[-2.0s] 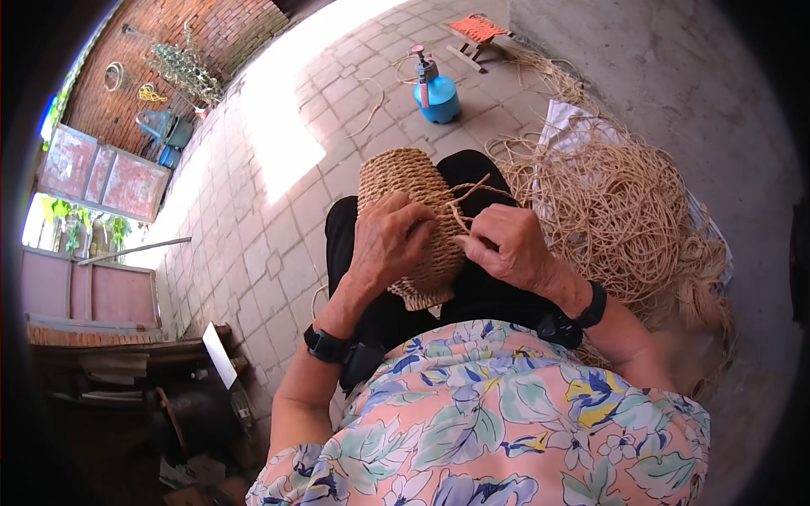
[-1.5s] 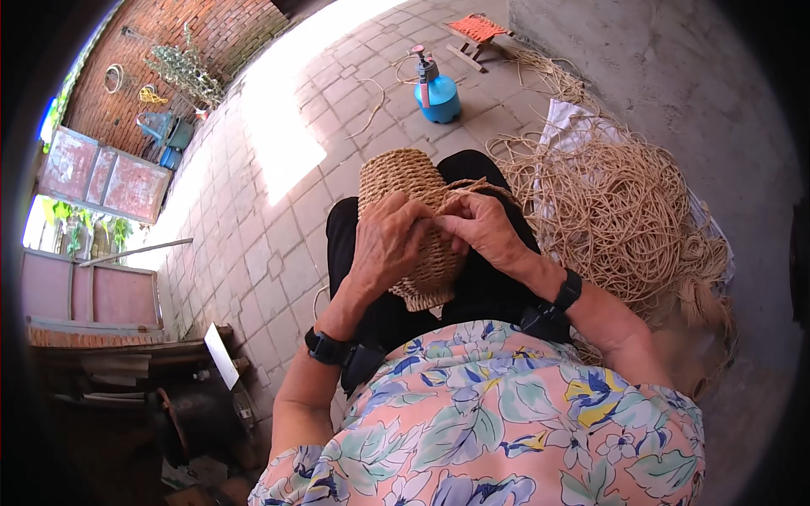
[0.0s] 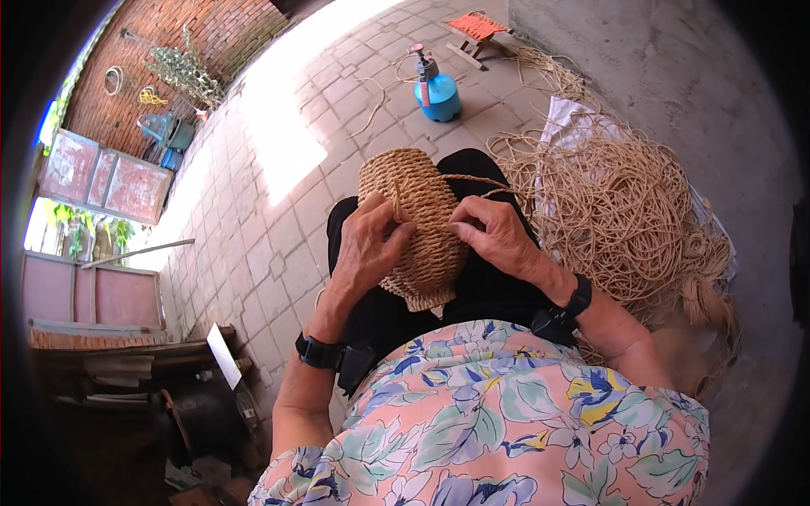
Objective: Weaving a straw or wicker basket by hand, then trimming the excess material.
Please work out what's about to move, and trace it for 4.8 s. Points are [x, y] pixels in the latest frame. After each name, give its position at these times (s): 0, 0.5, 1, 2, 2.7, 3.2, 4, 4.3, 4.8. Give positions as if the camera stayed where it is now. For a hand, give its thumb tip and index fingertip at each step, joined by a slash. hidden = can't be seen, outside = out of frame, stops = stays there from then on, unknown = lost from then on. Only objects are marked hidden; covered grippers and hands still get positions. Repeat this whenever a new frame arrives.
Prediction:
twisted straw cord: [449, 178] [447, 173] [448, 173] [458, 197] [457, 189] [469, 222] [467, 220] [473, 225] [470, 198]
left hand: [406, 226]/[400, 226] [404, 226]/[397, 225] [401, 213]/[400, 209] [400, 226]/[399, 189] [410, 225]/[411, 217] [422, 234]/[428, 219] [415, 227]/[418, 219] [422, 233]/[427, 224] [420, 227]/[414, 221]
right hand: [455, 228]/[457, 224] [457, 232]/[456, 227] [456, 238]/[459, 233] [442, 224]/[443, 211] [443, 228]/[448, 222] [441, 230]/[444, 221] [447, 225]/[443, 216] [444, 233]/[444, 219] [449, 203]/[442, 199]

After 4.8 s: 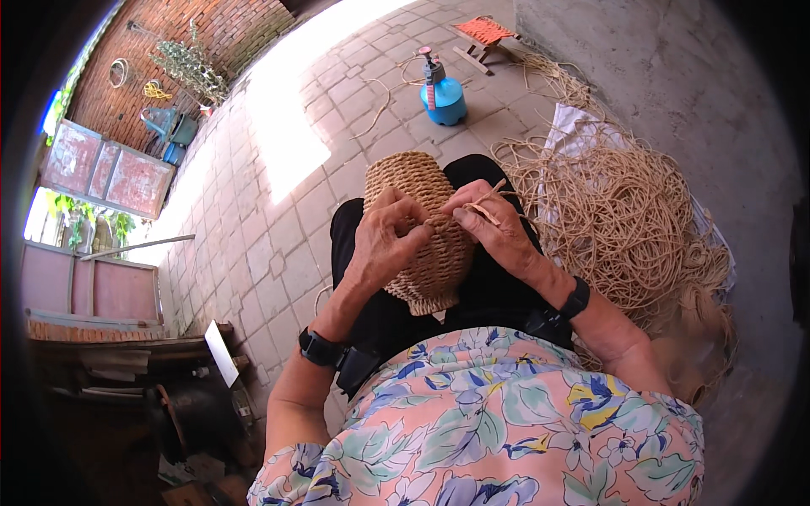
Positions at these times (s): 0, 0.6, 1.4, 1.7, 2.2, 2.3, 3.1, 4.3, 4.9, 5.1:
twisted straw cord: [476, 204] [447, 212] [448, 205] [456, 191] [455, 187] [454, 186] [462, 196] [460, 194] [465, 199] [458, 206]
left hand: [425, 231]/[419, 225] [431, 229]/[423, 225] [428, 224]/[425, 220] [428, 225]/[424, 221] [422, 216]/[424, 213] [423, 215]/[426, 212] [435, 224]/[436, 218] [423, 237]/[425, 228] [433, 240]/[439, 226] [428, 246]/[437, 234]
right hand: [455, 208]/[448, 204] [462, 215]/[453, 203] [465, 222]/[452, 212] [452, 230]/[444, 211] [451, 218]/[453, 215] [453, 218]/[455, 215] [477, 221]/[482, 219] [465, 198]/[472, 195] [462, 213]/[469, 210] [451, 212]/[462, 210]

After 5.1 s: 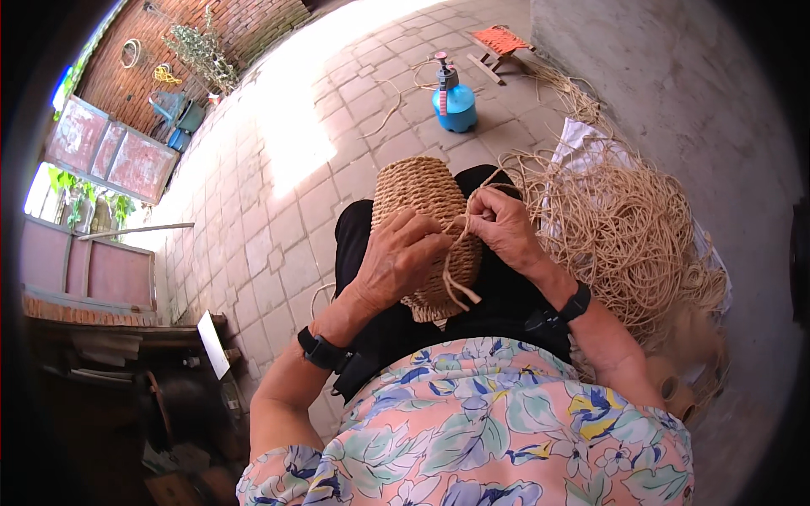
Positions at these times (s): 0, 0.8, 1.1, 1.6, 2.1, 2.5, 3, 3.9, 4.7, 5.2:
twisted straw cord: [468, 215] [478, 227] [477, 232] [475, 213] [462, 207] [479, 209] [483, 211] [475, 234] [475, 232] [480, 225]
left hand: [436, 253]/[447, 242] [427, 256]/[440, 251] [429, 252]/[440, 244] [439, 240]/[439, 232] [437, 243]/[440, 236] [437, 242]/[441, 236] [444, 249]/[445, 239] [401, 251]/[401, 252] [436, 252]/[424, 270] [424, 252]/[414, 272]
right hand: [461, 221]/[471, 219] [468, 229]/[480, 229] [453, 256]/[451, 238] [469, 255]/[471, 249] [453, 219]/[462, 218] [458, 249]/[459, 241] [460, 238]/[456, 246] [502, 241]/[507, 235] [487, 170]/[497, 196] [487, 165]/[501, 188]

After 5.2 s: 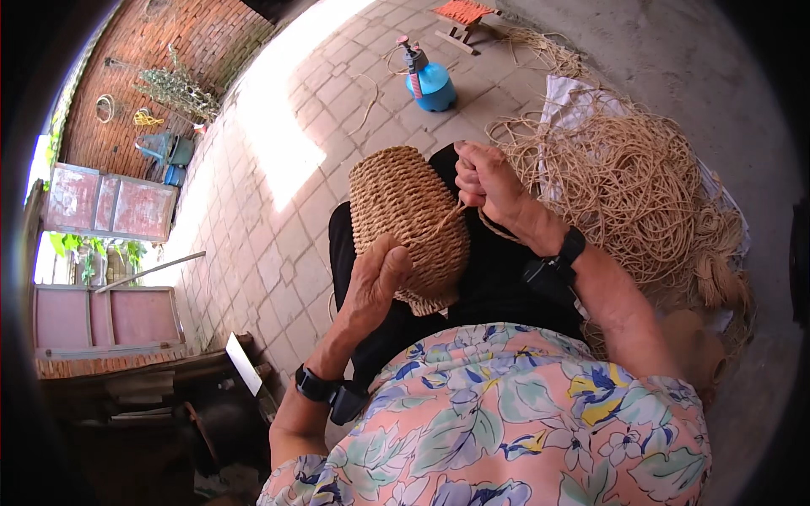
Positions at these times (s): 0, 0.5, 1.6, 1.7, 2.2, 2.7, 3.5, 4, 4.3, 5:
twisted straw cord: [458, 210] [450, 219] [454, 195] [457, 205] [438, 230] [429, 234] [436, 238] [440, 256] [442, 240] [432, 231]
left hand: [402, 249]/[400, 270] [435, 286]/[424, 285] [399, 267]/[383, 247] [405, 266]/[393, 243] [408, 275]/[392, 267] [381, 274]/[372, 277] [385, 266]/[377, 263] [405, 266]/[398, 253] stops
right hand: [457, 146]/[476, 167] [454, 234]/[444, 224] [481, 161]/[492, 158] [489, 144]/[499, 141] [452, 232]/[448, 221] [434, 236]/[439, 230] [444, 239]/[449, 233] [451, 260]/[456, 254] [452, 244]/[459, 236] [436, 228]/[448, 221]

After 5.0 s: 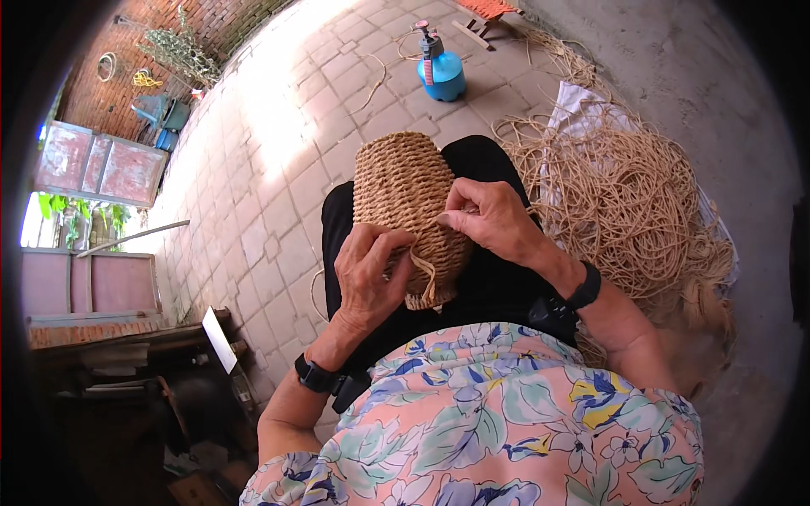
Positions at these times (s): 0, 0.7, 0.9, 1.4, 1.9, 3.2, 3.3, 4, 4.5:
twisted straw cord: [438, 221] [446, 216] [445, 215] [450, 204] [454, 207] [448, 203] [450, 203] [454, 210] [452, 212]
left hand: [403, 251]/[406, 238] [410, 251]/[422, 244] [405, 253]/[416, 242] [402, 248]/[420, 229] [401, 246]/[419, 225] [433, 232]/[422, 229] [434, 232]/[422, 229] [428, 228]/[423, 225] [414, 251]/[421, 249]
right hand: [443, 218]/[455, 212] [452, 214]/[466, 207] [453, 212]/[466, 206] [457, 204]/[468, 196] [459, 218]/[465, 203] [443, 212]/[443, 217] [444, 211]/[443, 216] [446, 216]/[452, 218] [454, 207]/[459, 211]

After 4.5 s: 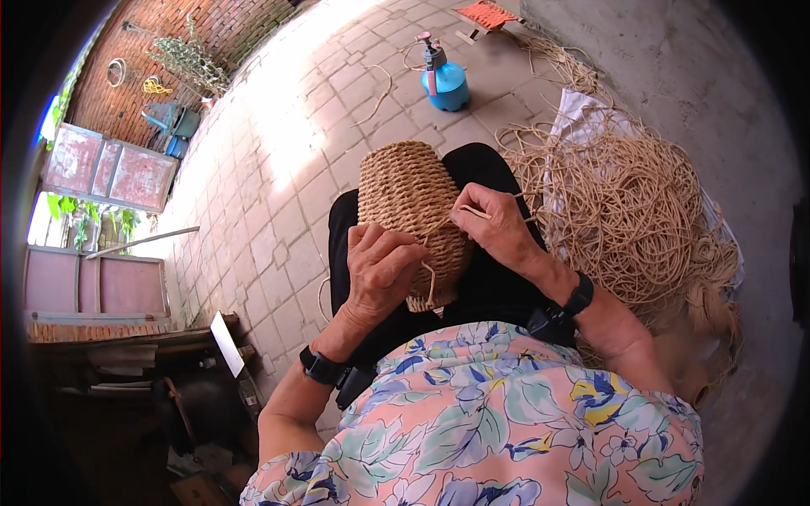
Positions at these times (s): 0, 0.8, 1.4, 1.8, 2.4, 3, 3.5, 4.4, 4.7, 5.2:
twisted straw cord: [452, 218] [471, 217] [454, 221] [443, 234] [476, 212] [469, 197] [451, 159] [455, 168] [452, 161] [466, 198]
left hand: [415, 256]/[422, 253] [412, 242]/[419, 238] [411, 235]/[414, 230] [416, 232]/[412, 226] [416, 228]/[412, 227] [422, 229]/[415, 224] [414, 227]/[405, 227] [418, 232]/[410, 227] [414, 230]/[406, 219] [410, 228]/[411, 220]
right hand: [453, 213]/[459, 217] [472, 210]/[482, 212] [456, 220]/[461, 215] [448, 238]/[456, 233] [478, 185]/[490, 183] [436, 227]/[440, 218] [461, 207]/[475, 201] [438, 239]/[435, 228] [431, 227]/[431, 217] [428, 219]/[422, 212]

